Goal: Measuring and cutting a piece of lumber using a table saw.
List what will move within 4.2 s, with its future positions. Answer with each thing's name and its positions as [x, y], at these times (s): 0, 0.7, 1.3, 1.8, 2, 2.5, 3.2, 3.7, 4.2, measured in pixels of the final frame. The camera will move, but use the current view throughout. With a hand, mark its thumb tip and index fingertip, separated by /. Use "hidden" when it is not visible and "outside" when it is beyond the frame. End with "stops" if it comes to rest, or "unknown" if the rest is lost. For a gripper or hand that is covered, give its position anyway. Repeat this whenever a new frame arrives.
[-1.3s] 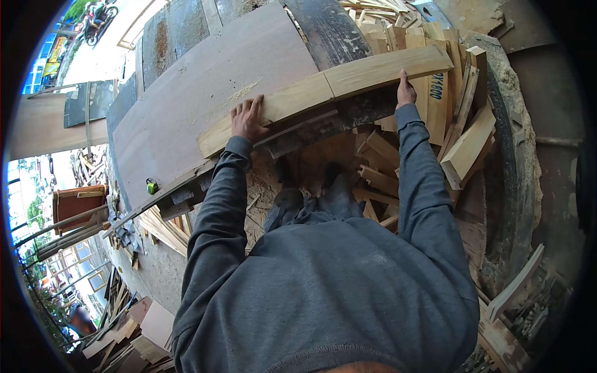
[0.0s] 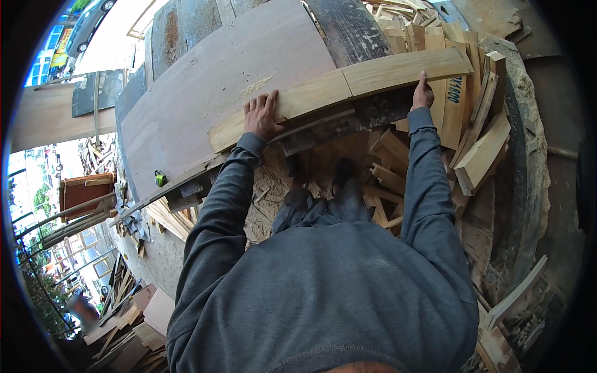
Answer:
long light wooden plank: [345, 82] [335, 65] [325, 42] [322, 43] [323, 43] [323, 43] [323, 45] [319, 33] [314, 26]
plywood saw sled with fence: [219, 91] [216, 63] [213, 52] [210, 52] [211, 52] [210, 52] [215, 47] [216, 35] [212, 32]
left hand: [284, 126]/[275, 90] [280, 115]/[270, 74] [269, 85]/[263, 51] [271, 75]/[263, 51] [274, 77]/[264, 51] [274, 78]/[263, 51] [272, 91]/[263, 52] [267, 78]/[260, 40] [265, 71]/[255, 36]
right hand: [423, 71]/[421, 78] [405, 57]/[406, 62] [391, 34]/[394, 46] [393, 34]/[396, 45] [394, 34]/[398, 45] [393, 33]/[397, 45] [403, 34]/[402, 37] [395, 23]/[397, 27] [389, 14]/[387, 17]

